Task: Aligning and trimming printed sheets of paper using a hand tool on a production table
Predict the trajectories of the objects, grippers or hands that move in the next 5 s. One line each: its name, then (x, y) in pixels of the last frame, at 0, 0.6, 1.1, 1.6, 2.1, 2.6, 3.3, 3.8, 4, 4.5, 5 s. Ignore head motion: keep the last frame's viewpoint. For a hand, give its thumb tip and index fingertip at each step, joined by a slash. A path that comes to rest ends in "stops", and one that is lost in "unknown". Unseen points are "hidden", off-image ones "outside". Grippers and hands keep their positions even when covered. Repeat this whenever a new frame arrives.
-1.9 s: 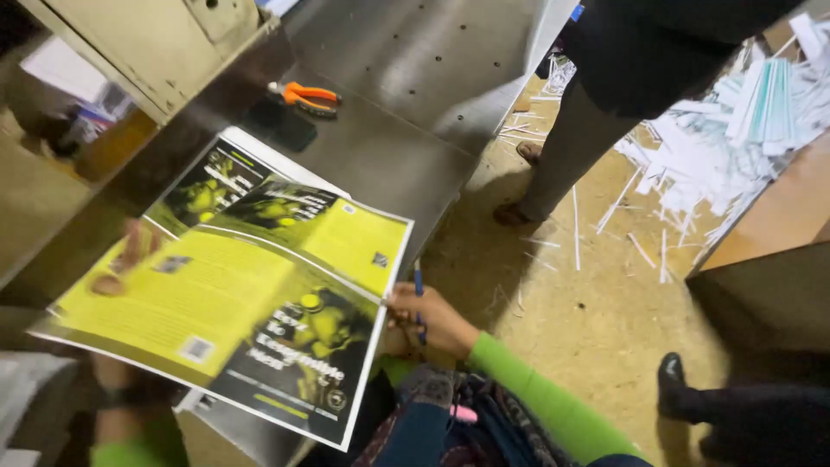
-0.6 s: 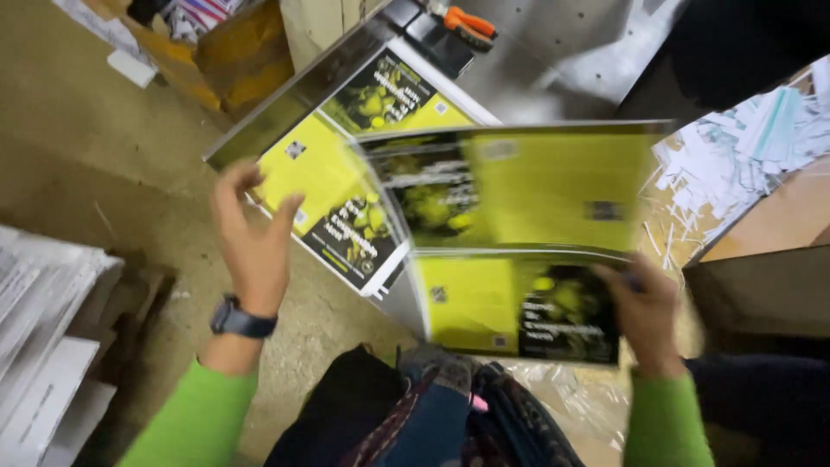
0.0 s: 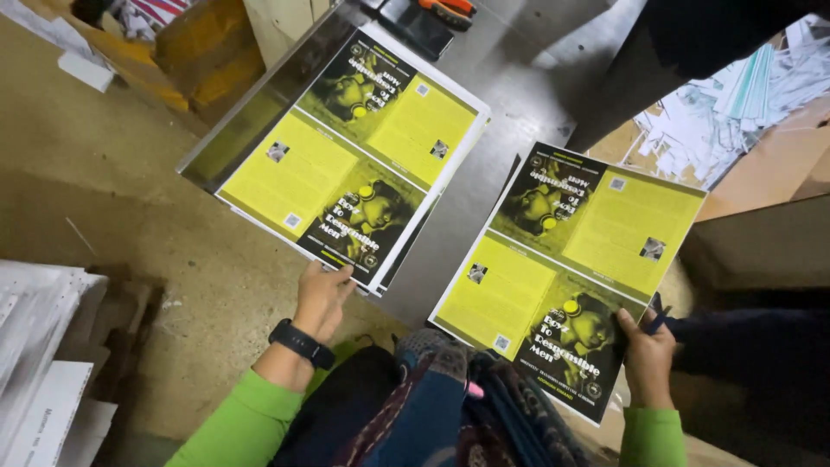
blue craft knife: (656, 320) (637, 310) (591, 297) (469, 220) (485, 242) (499, 278) (470, 235) (482, 252) (498, 261) (542, 269) (558, 271)
yellow and black printed sheet: (564, 270) (554, 251) (500, 251) (402, 183) hidden hidden hidden hidden hidden hidden hidden
yellow and black printed sheet: (357, 156) (357, 156) (361, 125) (337, 78) (356, 153) (355, 156) (373, 199) (395, 200) (438, 182) (531, 171) (527, 182)
stack of printed sheets: (357, 160) (357, 158) (361, 136) (346, 91) (359, 159) (338, 148) stops
left hand: (350, 269)/(318, 261) (351, 243)/(341, 255) (336, 183)/(336, 194) (285, 117)/(283, 126) (362, 241)/(343, 243) (347, 293)/(360, 260) (357, 338)/(377, 319) (327, 285)/(331, 290) (352, 278)/(352, 271) (410, 244)/(411, 234) (422, 186)/(427, 160)
right hand: (619, 312)/(623, 300) (599, 288)/(609, 281) (551, 282)/(557, 283) (441, 211)/(452, 210) (460, 245)/(457, 245) (473, 282)/(471, 277) (439, 237)/(451, 243) (452, 254)/(464, 255) (466, 255)/(484, 263) (520, 248)/(530, 260) (535, 253)/(530, 253)

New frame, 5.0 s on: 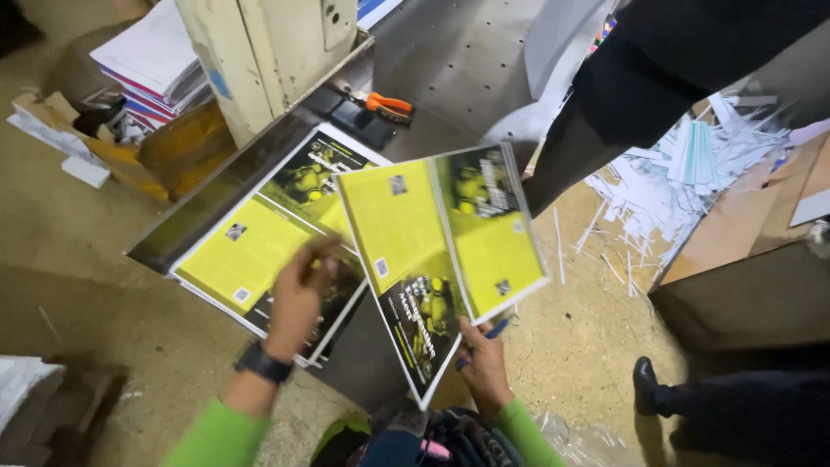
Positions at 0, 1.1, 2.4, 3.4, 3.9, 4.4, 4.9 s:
blue craft knife: (486, 337) (557, 256) (430, 131) (446, 144) (478, 168) (504, 191) (528, 213)
yellow and black printed sheet: (444, 253) (397, 231) (377, 235) stops
left hand: (332, 261)/(337, 238) (402, 151)/(395, 144) (436, 161)/(425, 146) (454, 177)/(423, 141) (461, 178)/(423, 139) stops
right hand: (463, 321)/(459, 321) (561, 260)/(551, 258) (431, 139)/(423, 126) (446, 148)/(438, 142) (477, 172)/(469, 168) (503, 198)/(498, 189) (524, 217)/(520, 210)

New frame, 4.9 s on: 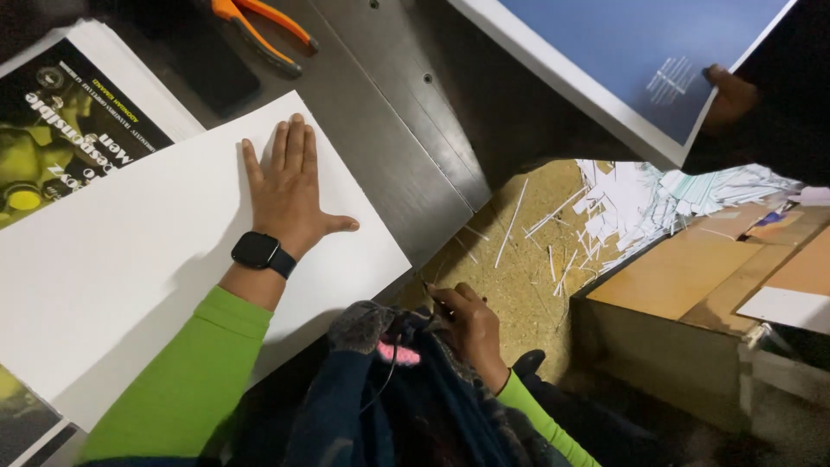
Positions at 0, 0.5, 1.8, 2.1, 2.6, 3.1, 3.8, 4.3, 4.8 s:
blue craft knife: (440, 304) (440, 224) (481, 287) (525, 291) (449, 245) (384, 193) (340, 143) (309, 127) (333, 155)
yellow and black printed sheet: (188, 279) (209, 292) (227, 222) (235, 199) (74, 57) (228, 294) (179, 294) stops
left hand: (358, 226)/(310, 131) (292, 140)/(263, 117) (148, 38)/(145, 39) (5, 18)/outside outside outside (314, 199)/(290, 131) (297, 189)/(286, 137) (302, 191)/(288, 126)
right hand: (431, 308)/(431, 292) (422, 235)/(421, 224) (483, 304)/(474, 293) (523, 306)/(514, 292) (417, 276)/(422, 216) (362, 210)/(367, 196) (344, 154)/(341, 130) (306, 139)/(298, 119) (339, 168)/(322, 152)

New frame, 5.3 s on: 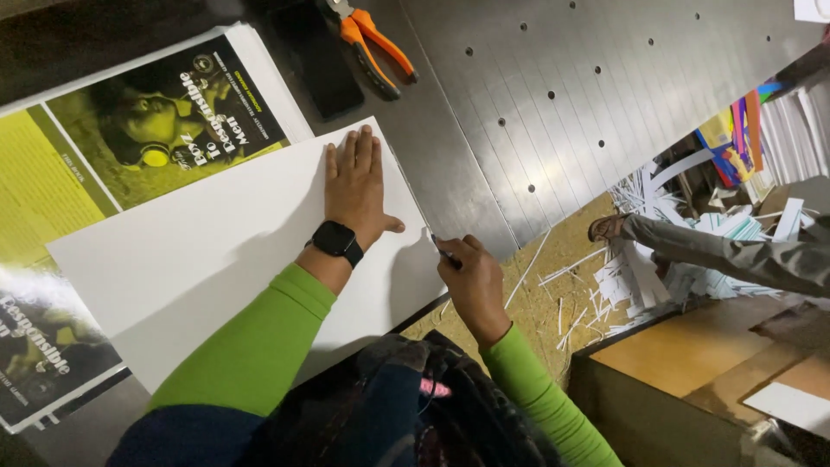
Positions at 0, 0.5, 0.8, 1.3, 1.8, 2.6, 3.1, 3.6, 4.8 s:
blue craft knife: (446, 254) (475, 320) (490, 296) (477, 194) (524, 333) (478, 421) (280, 388) outside outside
yellow and black printed sheet: (246, 272) (246, 272) (253, 289) (294, 324) (317, 306) (220, 313) (156, 318) (198, 382) (327, 441)
left hand: (403, 230)/(375, 142) (402, 227)/(374, 141) (373, 174)/(353, 122) (425, 180)/(420, 176) (348, 122)/(342, 116) unknown
right hand: (443, 261)/(439, 247) (472, 324)/(466, 309) (488, 307)/(491, 288) (445, 204)/(449, 195) (518, 345)/(517, 327) (500, 400)/(447, 376) (231, 383)/(252, 374) (256, 458)/(272, 457) outside

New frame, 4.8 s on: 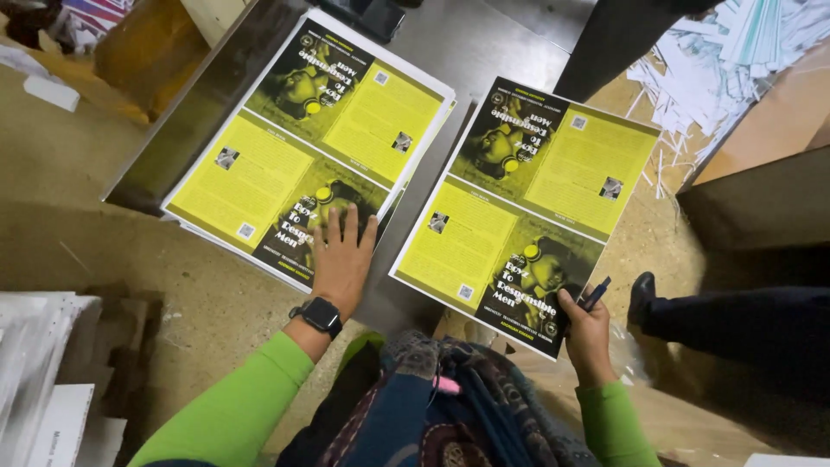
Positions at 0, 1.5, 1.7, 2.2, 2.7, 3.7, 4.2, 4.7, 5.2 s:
blue craft knife: (594, 296) (409, 219) (449, 241) (468, 264) (456, 254) (460, 208) (503, 231) (525, 235) (606, 186)
yellow and black printed sheet: (311, 156) (304, 131) (313, 153) (312, 153) (311, 147) (360, 174) (420, 164) (423, 156) (454, 86)
stack of printed sheets: (311, 160) (304, 151) (265, 157) stops
left hand: (354, 262)/(374, 216) (331, 200)/(332, 185) (364, 240)/(373, 221) (353, 256)/(342, 231) (333, 242)/(338, 243) (287, 287)/(264, 259) (322, 232)/(336, 235) (333, 194)/(331, 204) (488, 213)/(545, 161)
right hand: (558, 287)/(563, 281) (386, 228)/(388, 228) (423, 249)/(421, 247) (442, 266)/(437, 261) (429, 262)/(424, 257) (426, 211)/(439, 215) (475, 223)/(486, 235) (497, 226)/(493, 230) (633, 144)/(565, 147)

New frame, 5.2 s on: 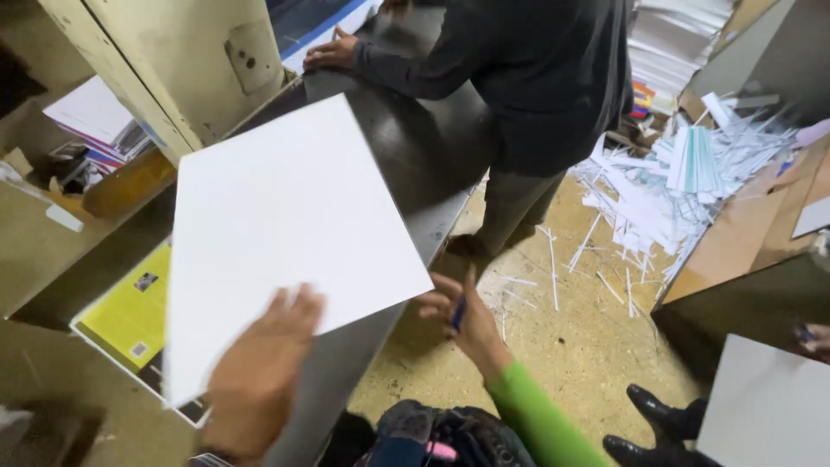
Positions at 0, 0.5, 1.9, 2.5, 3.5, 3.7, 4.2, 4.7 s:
blue craft knife: (459, 313) (439, 246) (462, 204) (494, 175) (480, 186) (461, 198) (374, 175) (355, 170)
yellow and black printed sheet: (285, 233) (336, 259) (371, 249) (409, 230) (330, 261) (333, 270) (323, 268) (323, 268)
left hand: (272, 342)/(313, 298) (401, 350)/(397, 318) (377, 210)/(353, 179) (395, 210)/(368, 183) (324, 185)/(325, 163) (321, 198)/(326, 176) (372, 205)/(352, 180) (369, 202)/(352, 183)
right hand: (470, 276)/(427, 277) (423, 261)/(420, 248) (455, 220)/(447, 213) (488, 191)/(481, 182) (476, 195)/(465, 190) (463, 201)/(452, 197) (378, 181)/(371, 170) (360, 176)/(350, 167)

